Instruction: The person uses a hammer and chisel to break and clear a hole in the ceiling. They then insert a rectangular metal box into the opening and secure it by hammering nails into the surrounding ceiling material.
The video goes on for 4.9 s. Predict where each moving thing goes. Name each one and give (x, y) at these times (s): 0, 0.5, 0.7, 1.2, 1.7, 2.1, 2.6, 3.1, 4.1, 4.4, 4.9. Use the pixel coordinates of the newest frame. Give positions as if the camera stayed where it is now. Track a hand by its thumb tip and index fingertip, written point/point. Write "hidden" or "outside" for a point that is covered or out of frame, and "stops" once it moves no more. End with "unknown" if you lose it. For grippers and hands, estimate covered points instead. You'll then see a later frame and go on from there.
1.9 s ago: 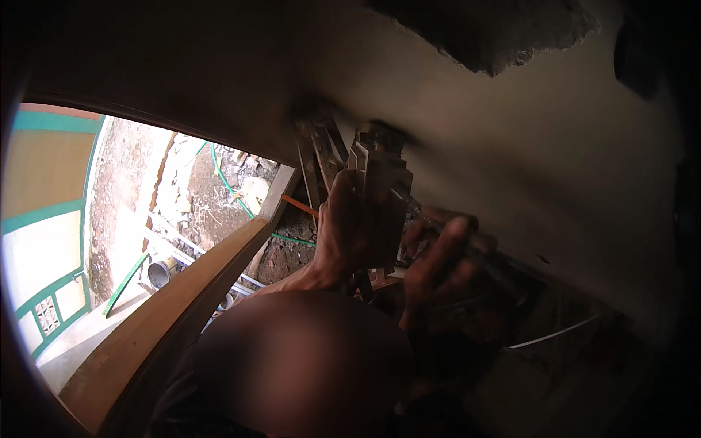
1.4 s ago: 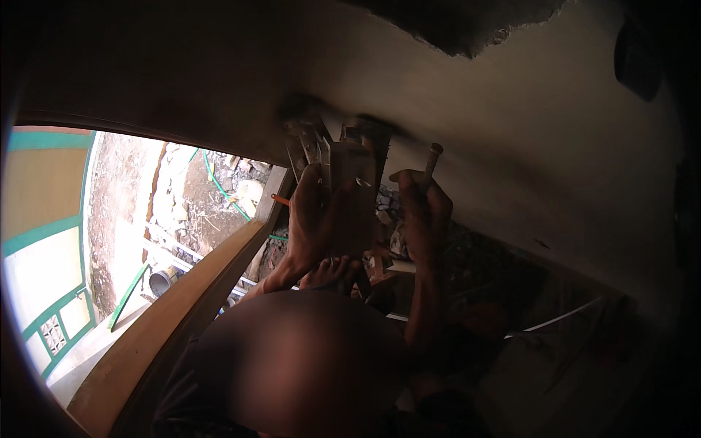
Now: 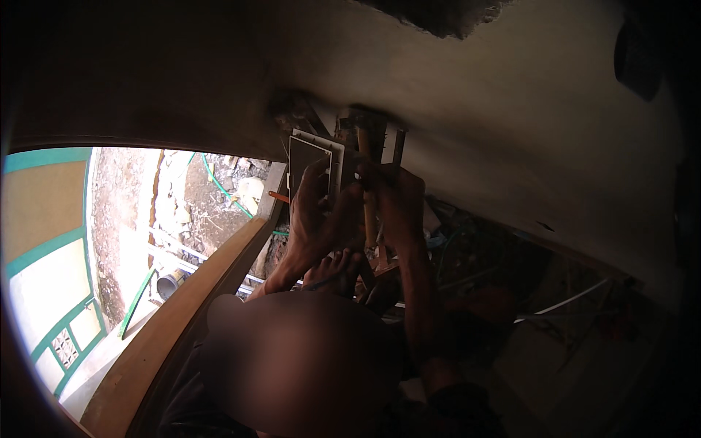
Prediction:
rectangular gray box: (321, 181) (338, 200) (337, 199) (336, 187) (337, 185) (328, 167) (329, 171) (320, 169) (314, 161) stops
steel chisel: (395, 166) (386, 177) (384, 178) (449, 200) (432, 216) (419, 224) (354, 239) (383, 238) (353, 236) (339, 233) (371, 235)
left hand: (354, 187)/(343, 169) (337, 188)/(340, 180) (335, 185)/(338, 178) (337, 178)/(337, 184) (341, 180)/(336, 185) (339, 175)/(334, 179) (329, 163)/(331, 170) (324, 169)/(321, 187) (320, 167)/(316, 175) (314, 158)/(318, 165) (316, 157)/(318, 163)
right hand: (364, 170)/(364, 175) (361, 178)/(362, 175) (361, 175)/(363, 175) (456, 197)/(439, 191) (431, 217)/(423, 209) (402, 222)/(406, 209) (350, 274)/(350, 256) (382, 252)/(384, 239) (347, 259)/(346, 239) (337, 259)/(334, 250) (379, 247)/(381, 238)

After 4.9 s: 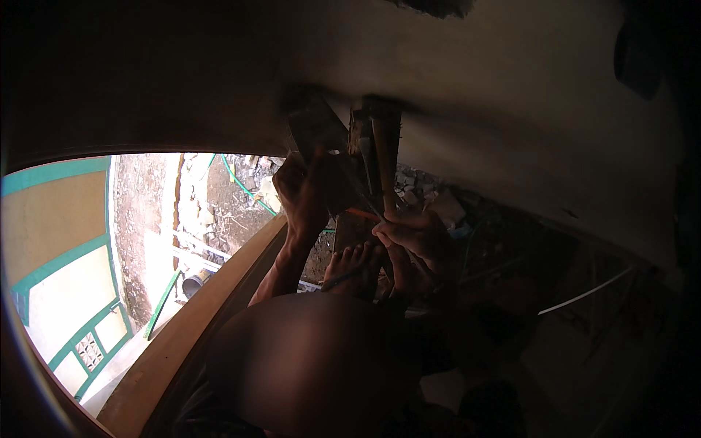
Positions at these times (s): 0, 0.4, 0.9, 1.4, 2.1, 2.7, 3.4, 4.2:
rectangular gray box: (325, 153) (325, 146) (318, 143) (313, 139) (299, 143) (323, 162) (336, 166) (328, 177)
steel chisel: (382, 222) (420, 201) (407, 206) (357, 217) (373, 209) (353, 223) hidden hidden
left hand: (326, 150)/(329, 155) (334, 160)/(330, 158) (338, 160)/(327, 164) (320, 148)/(318, 150) (313, 141)/(310, 151) (319, 140)/(328, 143) (332, 165)/(339, 169) (347, 188)/(353, 189)
right hand: (391, 234)/(392, 226) (429, 213)/(428, 208) (400, 218)/(405, 206) (354, 241)/(347, 230) (364, 218)/(367, 207) (343, 242)/(340, 230) (414, 164)/(406, 159) (351, 189)/(352, 173)

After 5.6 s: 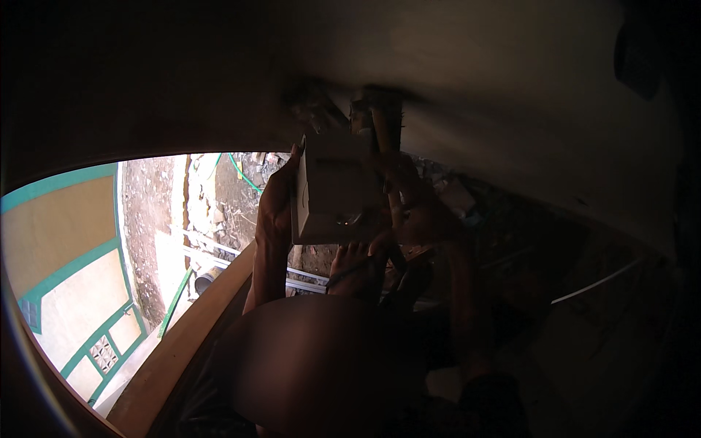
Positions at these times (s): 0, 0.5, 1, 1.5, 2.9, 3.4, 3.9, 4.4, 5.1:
rectangular gray box: (337, 188) (351, 175) (328, 168) (327, 174) (331, 191) (334, 198) (346, 199) (346, 203) (338, 202)
left hand: (291, 151)/(306, 145) (306, 171)/(314, 162) (340, 182)/(342, 175) (335, 187)/(337, 181) (329, 189)/(332, 173) (344, 206)/(344, 187) (352, 210)/(350, 195) (355, 217)/(355, 202) (354, 222)/(355, 210)
right hand: (375, 225)/(371, 169) (369, 213)/(374, 158) (349, 210)/(368, 155) (353, 226)/(362, 172) (343, 247)/(357, 168) (357, 250)/(359, 173) (360, 249)/(355, 171) (375, 254)/(370, 187) (371, 241)/(378, 176)

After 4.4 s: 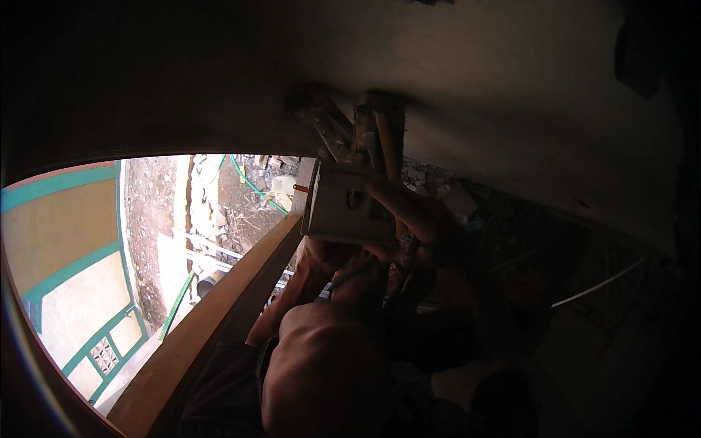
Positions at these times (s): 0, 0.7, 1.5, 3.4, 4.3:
rectangular gray box: (349, 204) (341, 203) (335, 218) (364, 226) (376, 220)
left hand: (358, 218)/(358, 204) (357, 224)/(358, 211) (351, 233)/(322, 206) (338, 182)/(341, 164) (343, 182)/(369, 171)
right hand: (379, 254)/(373, 186) (375, 241)/(381, 175) (362, 268)/(371, 193) (412, 155)/(412, 159) (406, 297)/(398, 282)

